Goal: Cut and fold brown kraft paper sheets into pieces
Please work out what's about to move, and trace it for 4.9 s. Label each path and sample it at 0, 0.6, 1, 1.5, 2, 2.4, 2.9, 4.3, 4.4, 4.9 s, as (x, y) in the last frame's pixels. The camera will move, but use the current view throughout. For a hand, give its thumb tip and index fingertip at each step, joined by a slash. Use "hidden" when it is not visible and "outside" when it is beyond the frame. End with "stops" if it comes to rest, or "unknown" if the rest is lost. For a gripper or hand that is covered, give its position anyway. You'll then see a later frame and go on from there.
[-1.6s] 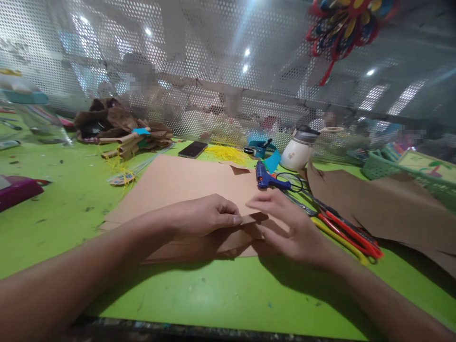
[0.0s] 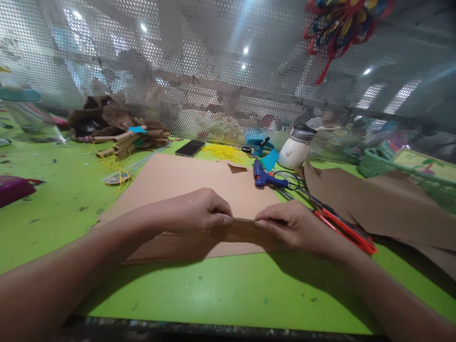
pleated brown kraft paper strip: (244, 222) (245, 222) (254, 210) (261, 232) (247, 228) (239, 227) (239, 227) (244, 228) stops
left hand: (230, 223)/(223, 235) (232, 222)/(228, 231) (242, 206)/(229, 220) (263, 243)/(261, 267) (243, 207)/(245, 210) (229, 217)/(233, 222) (236, 218)/(237, 221) (235, 218)/(236, 225) (234, 218)/(237, 226) (224, 223)/(233, 232)
right hand: (258, 225)/(253, 231) (257, 222)/(256, 230) (278, 197)/(264, 186) (273, 226)/(261, 224) (246, 221)/(242, 231) (241, 218)/(241, 220) (244, 222)/(242, 221) (257, 222)/(251, 227) (258, 223)/(251, 227) (267, 225)/(253, 229)

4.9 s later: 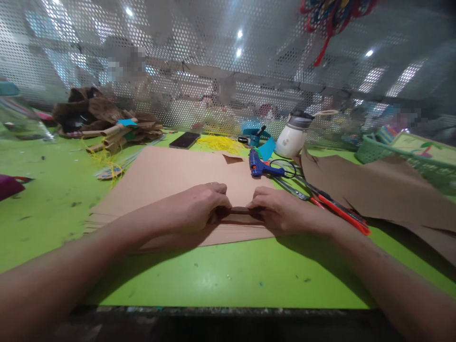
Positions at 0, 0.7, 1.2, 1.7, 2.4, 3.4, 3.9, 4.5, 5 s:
pleated brown kraft paper strip: (239, 215) (239, 216) (226, 211) (222, 225) (226, 220) (245, 203) (245, 203) (245, 204) (245, 199)
left hand: (219, 213)/(228, 221) (224, 216)/(226, 222) (232, 197)/(214, 213) (237, 208)/(240, 222) (247, 202)/(245, 221) (250, 204)/(246, 220) (245, 208)/(247, 215) (246, 204)/(246, 217) (246, 208)/(238, 222)
right hand: (262, 213)/(248, 217) (258, 216)/(252, 221) (253, 211)/(245, 214) (254, 207)/(243, 198) (247, 215)/(242, 197) (251, 191)/(252, 201) (251, 196)/(247, 202) (253, 195)/(252, 202) (258, 186)/(258, 195)

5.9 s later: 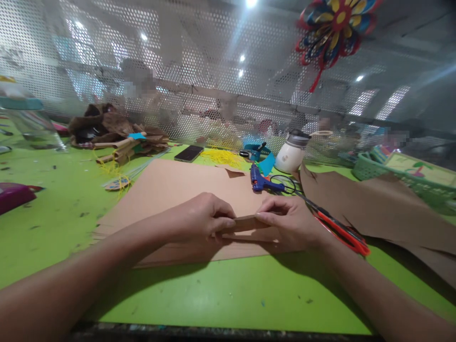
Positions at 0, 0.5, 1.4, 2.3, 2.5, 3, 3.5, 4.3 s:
pleated brown kraft paper strip: (245, 223) (238, 226) (241, 215) (250, 221) (241, 212) (233, 227) stops
left hand: (232, 227)/(230, 240) (225, 227)/(219, 234) (235, 217)/(232, 223) (245, 230)/(252, 238) (227, 189)/(229, 192) (231, 224)/(232, 229) (230, 226)/(232, 229) (232, 224)/(231, 235)
right hand: (256, 217)/(259, 219) (252, 220)/(253, 222) (266, 198)/(255, 203) (250, 217)/(251, 218) (249, 216)/(249, 221) (236, 223)/(236, 227) (235, 227)/(238, 229) (238, 226)/(237, 232)

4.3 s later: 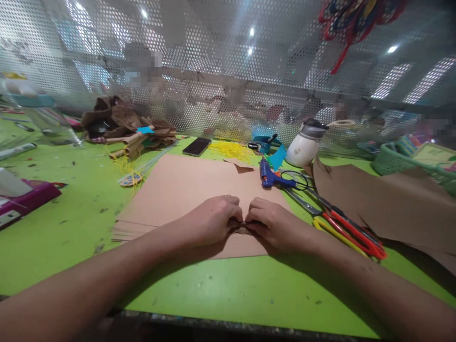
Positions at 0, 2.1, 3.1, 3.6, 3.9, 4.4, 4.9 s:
pleated brown kraft paper strip: (242, 228) (250, 226) (248, 226) (248, 226) (252, 227) (249, 226) (245, 221)
right hand: (248, 224)/(247, 230) (266, 233)/(267, 240) (258, 226)/(265, 232) (257, 227)/(260, 232) (266, 229)/(268, 236) (270, 229)/(272, 236) (272, 226)/(270, 232)

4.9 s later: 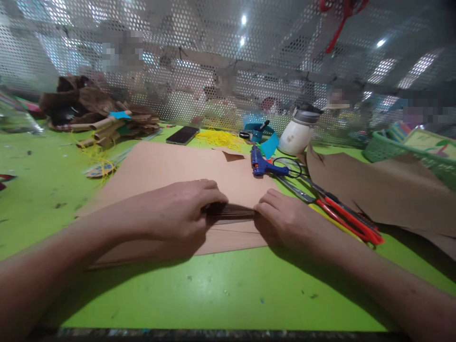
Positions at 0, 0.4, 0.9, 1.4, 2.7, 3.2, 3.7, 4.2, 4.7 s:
pleated brown kraft paper strip: (232, 213) (210, 224) (240, 210) (247, 222) (246, 211) (244, 206) (243, 209) (226, 230) (219, 211)
right hand: (262, 217)/(260, 224) (258, 216)/(242, 211) (263, 214)/(250, 178) (252, 217)/(260, 225) (259, 209)/(268, 215) (263, 201)/(274, 219) (265, 200)/(277, 219) (245, 202)/(259, 215) (234, 164)/(233, 184)

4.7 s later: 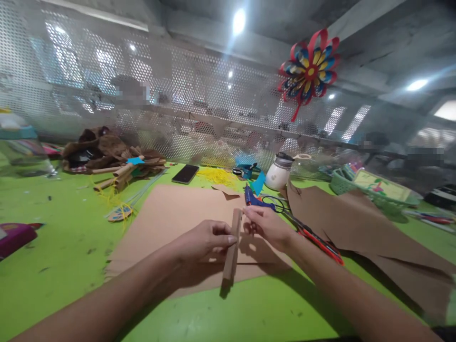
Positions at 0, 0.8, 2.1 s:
pleated brown kraft paper strip: (232, 247) (229, 226) (217, 202)
left hand: (243, 243)/(236, 245) (233, 223)/(229, 222) (223, 205)/(221, 202)
right hand: (241, 211)/(239, 224) (231, 242)/(236, 263) (323, 260)/(297, 237)

